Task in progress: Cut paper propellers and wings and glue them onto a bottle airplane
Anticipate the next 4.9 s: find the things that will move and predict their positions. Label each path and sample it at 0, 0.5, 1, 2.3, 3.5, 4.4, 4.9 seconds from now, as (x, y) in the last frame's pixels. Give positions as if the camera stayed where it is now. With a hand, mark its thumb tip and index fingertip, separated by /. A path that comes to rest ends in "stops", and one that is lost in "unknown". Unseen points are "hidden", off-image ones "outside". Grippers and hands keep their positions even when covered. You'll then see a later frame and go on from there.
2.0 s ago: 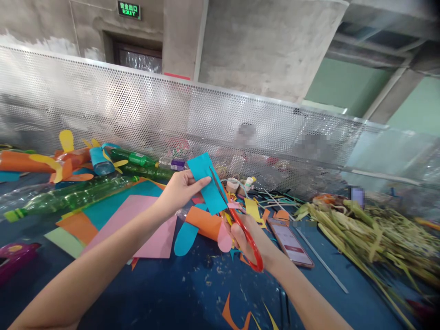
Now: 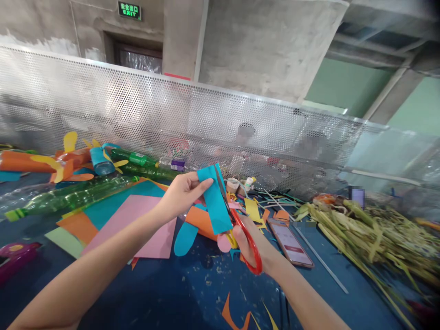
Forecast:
blue paper rectangle: (215, 200) (214, 201) (214, 201) (207, 194) (224, 204) (227, 196) (225, 197)
red and yellow scissors: hidden (233, 216) (233, 216) hidden hidden (221, 208) (221, 208)
narrow blue paper strip: hidden hidden hidden (192, 255) (192, 255) (183, 272) (175, 266)
left hand: (213, 181)/(214, 189) (214, 181)/(214, 189) (213, 181)/(212, 191) (209, 180)/(211, 186) (213, 198)/(212, 196) (169, 268)/(167, 265) (188, 218)/(193, 199)

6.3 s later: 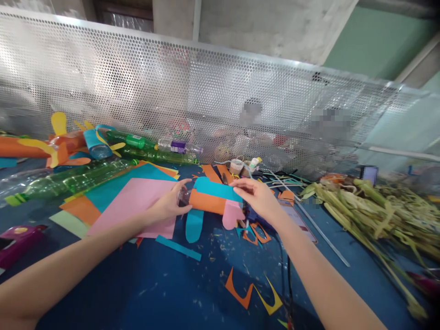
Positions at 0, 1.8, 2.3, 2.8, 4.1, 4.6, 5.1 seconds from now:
blue paper rectangle: (219, 191) (205, 191) (209, 161) (201, 141) (213, 155) (213, 156) (210, 158)
red and yellow scissors: hidden hidden (258, 167) (245, 184) (240, 189) stops
left hand: (191, 206)/(191, 181) (198, 194)/(198, 195) (198, 169)/(200, 168) (192, 153)/(193, 153) (204, 163)/(207, 161) stops

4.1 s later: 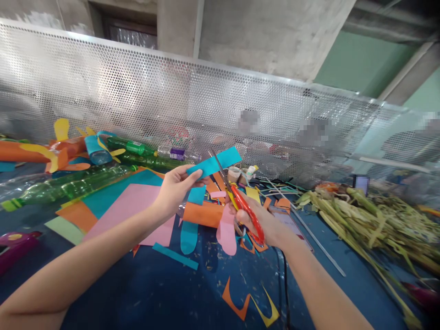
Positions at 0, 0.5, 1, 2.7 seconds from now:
blue paper rectangle: (212, 164) (212, 164) (209, 166) (199, 177)
left hand: (203, 172)/(206, 169) (203, 171)/(205, 170) (203, 171)/(206, 170) (199, 175)/(198, 176)
right hand: (232, 210)/(225, 201) (234, 207)/(227, 202) (230, 206)/(230, 210) unknown

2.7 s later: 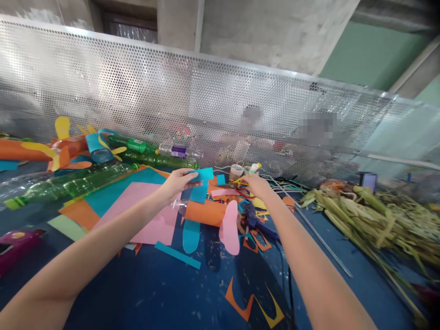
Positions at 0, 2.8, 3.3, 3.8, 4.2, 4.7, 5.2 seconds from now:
blue paper rectangle: (201, 175) (246, 180) (245, 180) (258, 184) (275, 207) (256, 182) (247, 172)
dark blue glue gun: (256, 223) (281, 204) (287, 205) (286, 206) (290, 209) (296, 205) (290, 206)
left hand: (201, 173)/(200, 175) (237, 179)/(238, 181) (239, 179)/(241, 181) (251, 185)/(253, 187) (267, 205)/(267, 204) (255, 187)/(257, 186) (242, 173)/(243, 172)

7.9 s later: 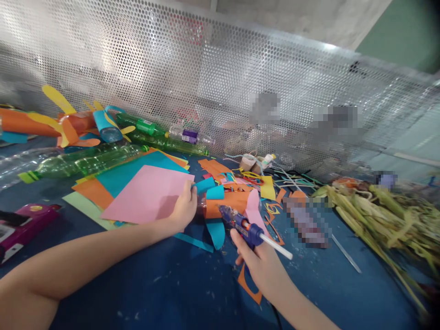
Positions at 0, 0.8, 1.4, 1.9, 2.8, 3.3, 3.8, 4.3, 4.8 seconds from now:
blue paper rectangle: (205, 185) (205, 184) (204, 185) (203, 182) (198, 177) (223, 190) (234, 187) (217, 201) (216, 200)
dark blue glue gun: (242, 226) (260, 225) (235, 226) (298, 214) (271, 213) (274, 214) (278, 215) (284, 216) (284, 216)
left hand: (196, 188)/(198, 189) (196, 188)/(197, 190) (196, 189)/(197, 190) (195, 185)/(195, 188) (190, 180)/(191, 181) (206, 186)/(210, 189) (196, 176)/(203, 182) (201, 180)/(204, 190) (206, 183)/(203, 195)
right hand: (233, 235)/(232, 240) (249, 232)/(246, 240) (226, 233)/(225, 238) (281, 214)/(283, 211) (283, 214)/(273, 203) (237, 189)/(234, 178) (244, 183)/(241, 180) (226, 194)/(225, 194) (225, 194)/(223, 194)

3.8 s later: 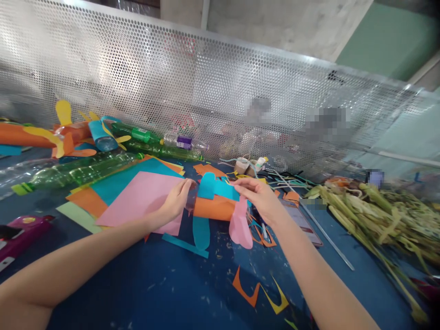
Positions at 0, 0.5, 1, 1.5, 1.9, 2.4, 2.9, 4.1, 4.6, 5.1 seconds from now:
blue paper rectangle: (226, 191) (210, 204) stops
left hand: (189, 181)/(197, 187) (194, 185)/(198, 195) (199, 187)/(197, 200) (200, 195)/(201, 192) (200, 196)/(200, 191) (201, 197)/(201, 193) (205, 199)/(202, 198) (205, 194)/(201, 204) (205, 195)/(203, 202) (203, 199)/(205, 200)
right hand: (235, 186)/(233, 184) (219, 198)/(218, 197) (218, 198)/(216, 197) (218, 198)/(217, 197) (219, 198)/(219, 195) (220, 200)/(219, 195) (217, 200)/(217, 198) (216, 205)/(210, 205) (222, 200)/(215, 202) (223, 203)/(215, 204)

